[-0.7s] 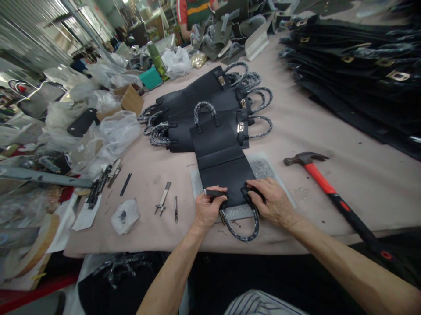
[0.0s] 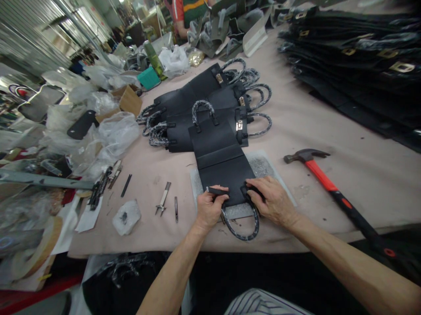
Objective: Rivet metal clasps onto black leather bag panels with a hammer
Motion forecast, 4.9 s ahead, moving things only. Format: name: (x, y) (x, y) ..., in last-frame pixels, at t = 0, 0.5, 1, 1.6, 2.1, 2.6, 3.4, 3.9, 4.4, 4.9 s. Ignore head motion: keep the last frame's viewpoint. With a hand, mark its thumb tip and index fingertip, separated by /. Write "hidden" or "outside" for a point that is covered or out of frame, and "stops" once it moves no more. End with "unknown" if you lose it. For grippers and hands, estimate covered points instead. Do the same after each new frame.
red and black claw hammer: (335, 193) (335, 193) (335, 193) (319, 179) (338, 202) (310, 184) (315, 187) stops
flat dark metal punch: (216, 191) (217, 191) (223, 189) (228, 190) (227, 188) (229, 190) (234, 204) (220, 189) (217, 189) (209, 189)
left hand: (225, 195)/(226, 192) (226, 194)/(228, 191) (228, 196)/(231, 192) (230, 197)/(232, 195) (228, 196)/(231, 194) (229, 197)/(231, 190) (231, 199)/(233, 196) (227, 191)/(228, 188) (225, 190)/(226, 188) (217, 187)/(217, 186)
right hand: (250, 192)/(245, 184) (251, 191)/(245, 183) (285, 187)/(282, 177) (312, 193)/(314, 200) (314, 224)/(328, 230) (300, 182)/(307, 194) (246, 196)/(240, 187) (246, 197)/(244, 192) (246, 196)/(244, 192) (248, 198)/(247, 198)

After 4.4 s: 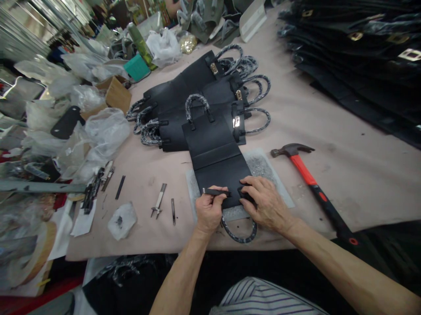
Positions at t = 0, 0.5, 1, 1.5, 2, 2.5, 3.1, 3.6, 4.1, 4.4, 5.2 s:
red and black claw hammer: (313, 186) (313, 186) (313, 186) (313, 186) (313, 186) (313, 186) (321, 180) (393, 236) (328, 190) (320, 195) (320, 195)
flat dark metal punch: (214, 192) (205, 192) (215, 194) (219, 196) (220, 197) (226, 190) (230, 185) (230, 184) (230, 185) (228, 186) (182, 185)
left hand: (222, 193)/(223, 191) (214, 191)/(213, 189) (221, 194)/(222, 192) (225, 195)/(225, 193) (227, 196)/(229, 195) (229, 195)/(233, 194) (230, 195)/(233, 194) (230, 195)/(232, 194) (231, 195)/(232, 195) (231, 195)/(233, 194) (169, 196)/(168, 199)
right hand: (244, 199)/(242, 195) (245, 201)/(244, 201) (245, 202)/(239, 200) (245, 201)/(239, 200) (245, 201)/(239, 199) (270, 194)/(267, 183) (310, 186)/(313, 195) (337, 245)/(340, 241) (317, 186)/(322, 195) (260, 196)/(256, 181) (239, 203)/(237, 187)

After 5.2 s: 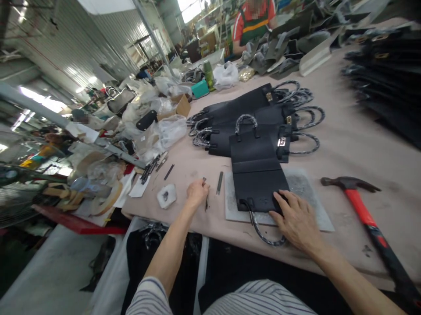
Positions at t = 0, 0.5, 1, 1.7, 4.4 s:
thin round metal punch: (207, 201) (212, 192) (254, 188) (256, 192) (232, 180)
left hand: (208, 187)/(207, 189) (215, 194)/(213, 196) (260, 188)/(256, 189) (260, 192)/(262, 194) (231, 176)/(235, 180)

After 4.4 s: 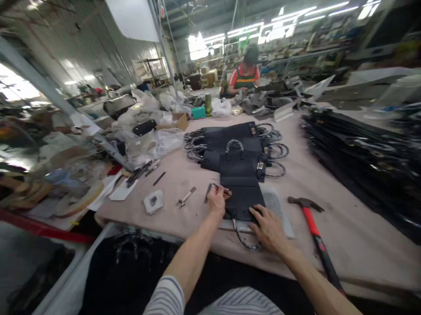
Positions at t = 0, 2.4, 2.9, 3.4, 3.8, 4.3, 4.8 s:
black leather bag panel with handles: (241, 185) (415, 129) (358, 142) (353, 139) stops
black leather bag panel with gold clasp: (215, 161) (215, 161) (215, 161) (215, 161) (231, 166) (245, 189) (239, 189)
thin round metal punch: (221, 189) hidden hidden (205, 191) stops
right hand: (254, 223)/(251, 211) outside (342, 156)/(348, 149) (296, 153)/(295, 151) (264, 161)/(266, 164) (271, 215)/(276, 225) (263, 227)/(265, 231)

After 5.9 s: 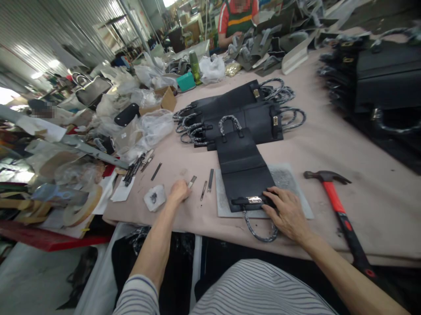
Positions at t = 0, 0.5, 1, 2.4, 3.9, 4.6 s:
silver two-pronged punch: (189, 185) (212, 190) (220, 203) (222, 202) (230, 198) (234, 198)
left hand: (191, 192)/(188, 190) (217, 192)/(216, 191) (229, 205)/(227, 201) (231, 204)/(232, 201) (234, 201)/(235, 199) (237, 201)/(239, 199)
right hand: (265, 205)/(264, 195) (266, 205)/(264, 194) (266, 204)/(264, 194) (246, 215)/(238, 209) (247, 215)/(239, 210) (301, 222)/(295, 217)

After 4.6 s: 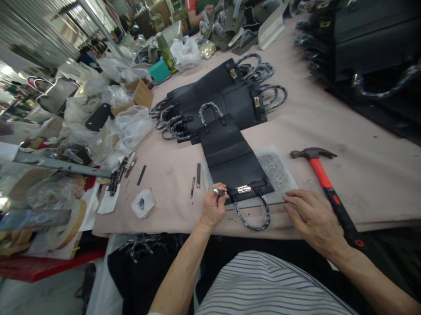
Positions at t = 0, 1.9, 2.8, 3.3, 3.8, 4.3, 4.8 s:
silver two-pronged punch: (219, 192) (223, 190) (211, 189) (241, 182) (248, 184) (251, 187) (250, 188)
left hand: (224, 195)/(226, 193) (224, 196)/(228, 192) (218, 192)/(220, 190) (252, 183)/(252, 180) (258, 184)/(258, 181) (259, 185)/(263, 184) (258, 186)/(263, 185)

